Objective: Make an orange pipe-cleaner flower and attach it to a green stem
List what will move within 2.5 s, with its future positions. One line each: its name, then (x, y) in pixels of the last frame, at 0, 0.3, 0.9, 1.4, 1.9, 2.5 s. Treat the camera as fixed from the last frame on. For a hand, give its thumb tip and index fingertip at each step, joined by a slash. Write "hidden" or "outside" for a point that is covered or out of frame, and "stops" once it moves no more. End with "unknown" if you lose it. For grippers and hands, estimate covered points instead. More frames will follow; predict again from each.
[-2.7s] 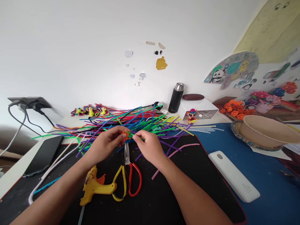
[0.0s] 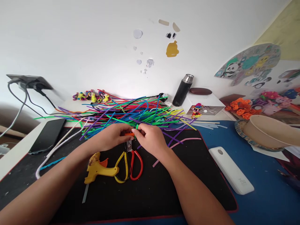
orange pipe-cleaner flower with green stem: (132, 133) (133, 135) (134, 134) (136, 133) (137, 133) (134, 125)
left hand: (134, 136)/(131, 138) (136, 139)/(136, 139) (138, 139)/(132, 136) (138, 136)/(132, 131) (139, 135)/(139, 132) (136, 127)/(132, 124)
right hand: (133, 130)/(139, 136) (132, 129)/(138, 135) (130, 128)/(136, 132) (133, 124)/(139, 130) (134, 122)/(140, 129) (139, 118)/(139, 126)

